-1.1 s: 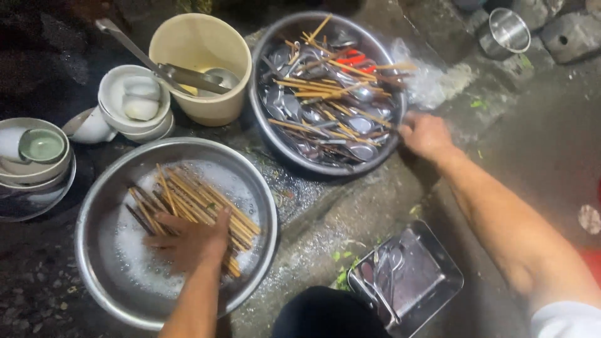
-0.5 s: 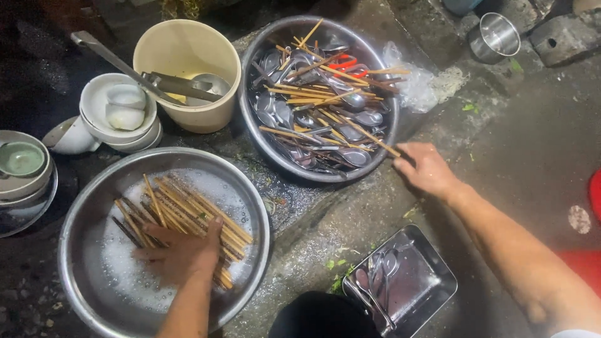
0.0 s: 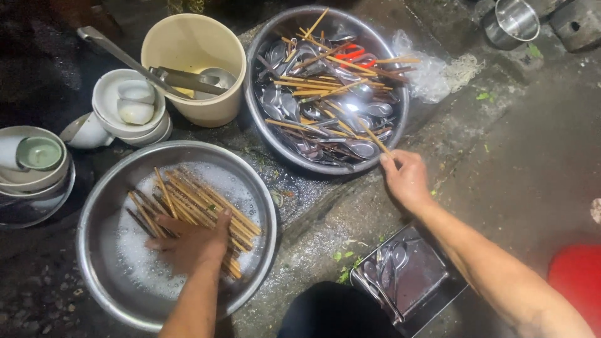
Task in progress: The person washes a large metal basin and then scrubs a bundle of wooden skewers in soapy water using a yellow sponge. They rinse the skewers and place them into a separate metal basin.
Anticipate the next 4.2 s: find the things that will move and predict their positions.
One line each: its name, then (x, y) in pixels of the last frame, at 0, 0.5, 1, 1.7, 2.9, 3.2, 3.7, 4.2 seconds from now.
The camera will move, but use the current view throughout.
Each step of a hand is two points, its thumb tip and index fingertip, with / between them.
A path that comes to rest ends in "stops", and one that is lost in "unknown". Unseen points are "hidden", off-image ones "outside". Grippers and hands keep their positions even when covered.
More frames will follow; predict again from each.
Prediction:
bundle of wooden chopsticks: (321, 87) (321, 87) (315, 91) (339, 85) (250, 232) (224, 247) (166, 234) (134, 233)
metal spoons: hidden hidden (348, 101) (359, 109) (287, 270) (243, 282) (250, 284) (295, 300)
long wooden chopstick: hidden hidden hidden hidden (324, 262) (291, 284) (255, 283) (288, 285)
left hand: (226, 210)/(155, 222) (225, 207)/(154, 220) (219, 210)/(156, 223) (218, 217)/(151, 227) (186, 253)/(229, 197) (215, 229)/(215, 209) (157, 208)/(150, 197) (119, 210)/(109, 205)
right hand: (383, 154)/(389, 174) (362, 116)/(378, 62) (349, 125)/(351, 96) (394, 116)/(384, 90) (269, 282)/(267, 231) (245, 290)/(233, 282) (236, 280)/(222, 272) (284, 294)/(258, 277)

